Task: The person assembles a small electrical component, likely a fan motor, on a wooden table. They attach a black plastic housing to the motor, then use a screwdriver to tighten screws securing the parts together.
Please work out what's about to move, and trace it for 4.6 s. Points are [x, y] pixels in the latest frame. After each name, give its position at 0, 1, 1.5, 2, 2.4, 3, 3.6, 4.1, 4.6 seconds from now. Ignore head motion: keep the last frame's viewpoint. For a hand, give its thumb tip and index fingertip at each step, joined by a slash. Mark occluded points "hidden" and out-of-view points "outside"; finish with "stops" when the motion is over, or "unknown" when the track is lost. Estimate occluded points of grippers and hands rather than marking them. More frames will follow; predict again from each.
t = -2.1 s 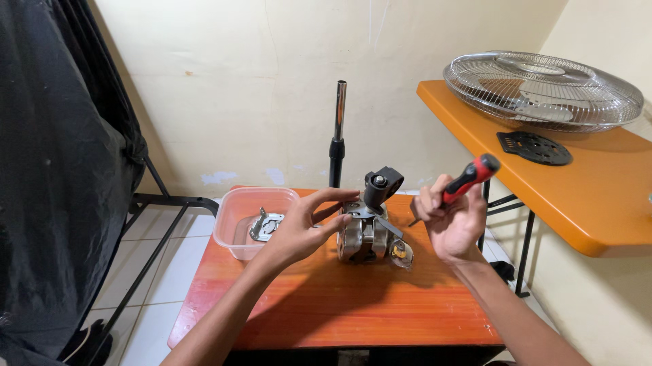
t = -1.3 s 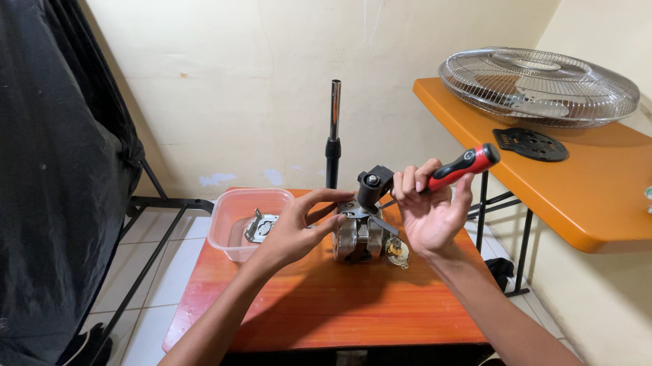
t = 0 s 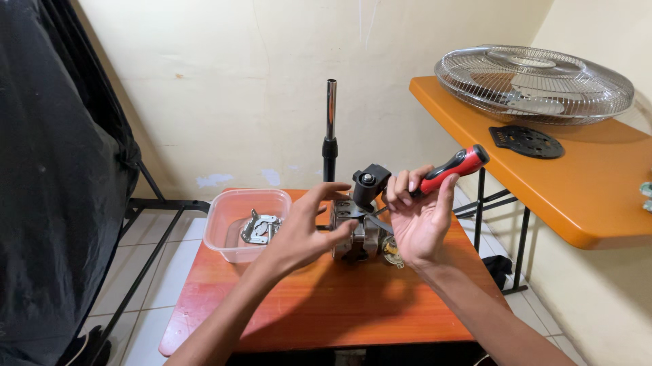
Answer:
red and black screwdriver: [438, 178] [428, 179] [426, 181] [419, 169] [405, 140] [399, 131] [392, 120] [394, 120] [401, 148]
left hand: [355, 225]/[347, 187] [373, 225]/[357, 195] [373, 227]/[359, 195] [372, 229]/[356, 198] [390, 166]/[371, 106] [434, 129]/[440, 108] [405, 110]/[415, 102] [416, 95]/[409, 127] [412, 87]/[425, 119]
right hand: [457, 173]/[416, 187] [444, 180]/[409, 187] [435, 186]/[406, 186] [412, 175]/[391, 181] [394, 152]/[377, 160] [362, 199]/[379, 148] [358, 236]/[364, 199] [349, 249]/[362, 200] [352, 251]/[355, 206]

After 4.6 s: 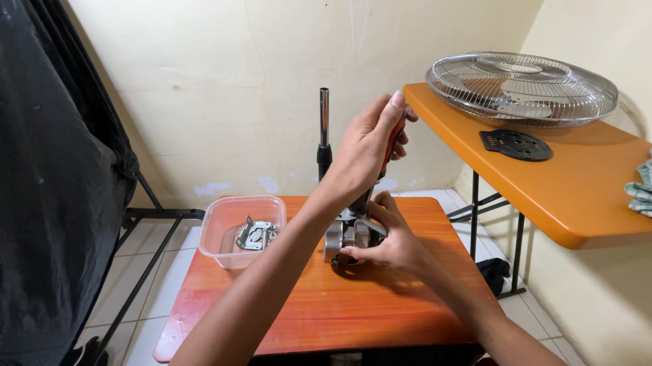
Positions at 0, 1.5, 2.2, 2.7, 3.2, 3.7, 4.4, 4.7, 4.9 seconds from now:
red and black screwdriver: [389, 150] [396, 152] [407, 168] [345, 155] [289, 199] [272, 203] [217, 212] stops
fan motor with black housing: [350, 235] [356, 236] [356, 240] [343, 225] [344, 226] [324, 234] [337, 219] stops
metal bracket plate: [254, 235] [254, 235] [254, 235] [254, 235] [254, 235] [254, 235] [254, 235] [260, 222] [261, 224]
left hand: [397, 93]/[412, 123] [397, 115]/[396, 160] [413, 132]/[405, 174] [323, 118]/[337, 143] [309, 211]/[311, 193] [279, 207]/[280, 205] [231, 219]/[226, 211] [232, 213]/[225, 202] [232, 214]/[225, 202]
right hand: [346, 252]/[349, 208] [348, 252]/[352, 215] [374, 222]/[366, 202] [389, 199]/[376, 186] [348, 208]/[347, 206] [292, 195]/[307, 162] [293, 226]/[280, 226] [297, 217]/[287, 215] [295, 217]/[286, 214]

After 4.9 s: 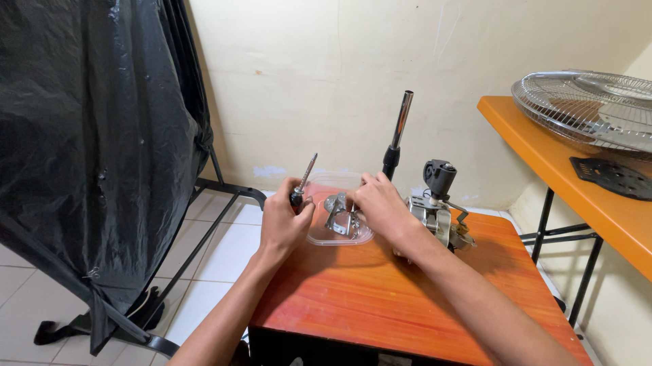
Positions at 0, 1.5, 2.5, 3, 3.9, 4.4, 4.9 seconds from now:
red and black screwdriver: [296, 198] [388, 191] [404, 208] [409, 219] [406, 194] [404, 198] [402, 198]
fan motor with black housing: [433, 217] [433, 217] [440, 237] [444, 245] [441, 242] stops
clear plastic container: [335, 209] [358, 202] stops
metal bracket plate: [339, 213] hidden hidden hidden [409, 221] stops
small screw: hidden [427, 192] hidden hidden hidden [425, 215] [421, 217]
left hand: [308, 200]/[302, 188] [424, 195]/[423, 185] [417, 227]/[418, 209] [426, 230]/[422, 217] [418, 216]/[393, 212] [419, 223]/[392, 223] [415, 221]/[390, 219]
right hand: [360, 213]/[353, 208] [433, 192]/[433, 182] [448, 212]/[447, 175] [445, 243]/[462, 190] [434, 236]/[467, 182] [428, 226]/[459, 187] [426, 226]/[460, 184]

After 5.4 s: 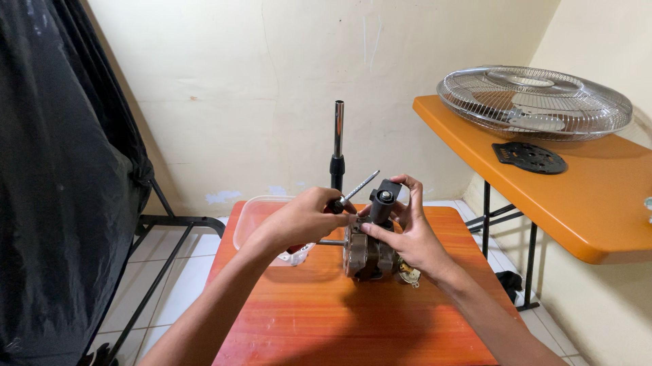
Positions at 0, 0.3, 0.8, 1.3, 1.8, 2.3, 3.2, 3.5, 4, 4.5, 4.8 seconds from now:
red and black screwdriver: [335, 205] [319, 212] [301, 237] [310, 224] [350, 167] [374, 167] [379, 161] [377, 160] [371, 164] stops
left hand: [352, 220]/[344, 218] [315, 226]/[318, 204] [303, 242]/[309, 235] [314, 235]/[318, 217] [373, 162]/[357, 121] [396, 150]/[387, 104] [398, 120]/[412, 97] [389, 121]/[411, 97] [390, 114]/[406, 99] [401, 118]/[411, 114] [400, 137]/[401, 113]
right hand: [366, 228]/[389, 184] [368, 227]/[390, 184] [366, 231]/[390, 184] [365, 231]/[390, 182] [369, 230]/[389, 183] [377, 218]/[388, 179] [373, 172]/[361, 164] [380, 169]/[361, 172] [376, 176]/[368, 172] stops

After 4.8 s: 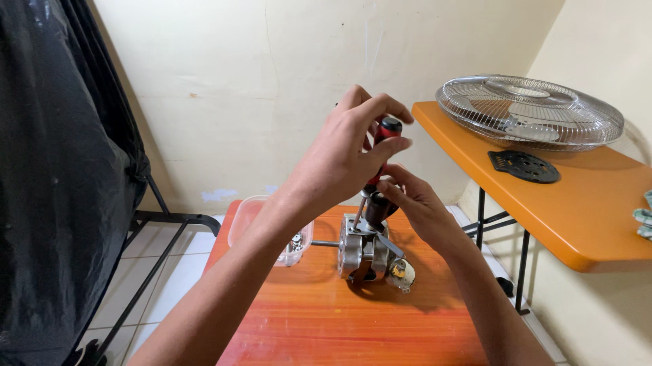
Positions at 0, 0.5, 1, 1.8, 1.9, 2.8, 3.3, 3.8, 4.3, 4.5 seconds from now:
left hand: [403, 142]/[405, 119] [400, 143]/[403, 122] [390, 129]/[412, 110] [405, 142]/[411, 119] [400, 133]/[417, 105] [401, 153]/[401, 136] [390, 141]/[390, 124] [392, 146]/[396, 121] [391, 149]/[385, 127] [375, 142]/[391, 121]
right hand: [381, 183]/[368, 178] [371, 193]/[371, 183] [372, 187]/[367, 177] [374, 187]/[366, 180] [379, 181]/[366, 180] [362, 196]/[360, 175] [364, 185]/[364, 158] [360, 184]/[362, 157] [361, 192]/[368, 168] [373, 184]/[367, 177]

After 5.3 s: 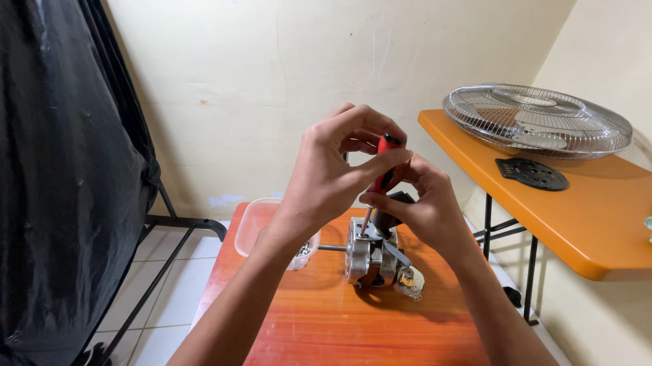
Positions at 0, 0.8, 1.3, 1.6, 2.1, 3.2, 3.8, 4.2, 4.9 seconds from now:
red and black screwdriver: [380, 180] [378, 173] [379, 176] [374, 181] [368, 178] [379, 167] [380, 164] [367, 172] [371, 165]
left hand: [403, 150]/[402, 133] [381, 143]/[403, 126] [388, 149]/[410, 129] [394, 157]/[396, 135] [382, 140]/[393, 128] [381, 116]/[391, 151] [383, 117]/[384, 160] [358, 109]/[381, 143] [398, 114]/[384, 160]
right hand: [369, 197]/[375, 172] [378, 192]/[374, 183] [386, 192]/[373, 177] [382, 196]/[372, 182] [362, 232]/[364, 196] [371, 245]/[372, 223] [373, 239]/[367, 213] [364, 268]/[370, 218] [367, 274]/[369, 220]

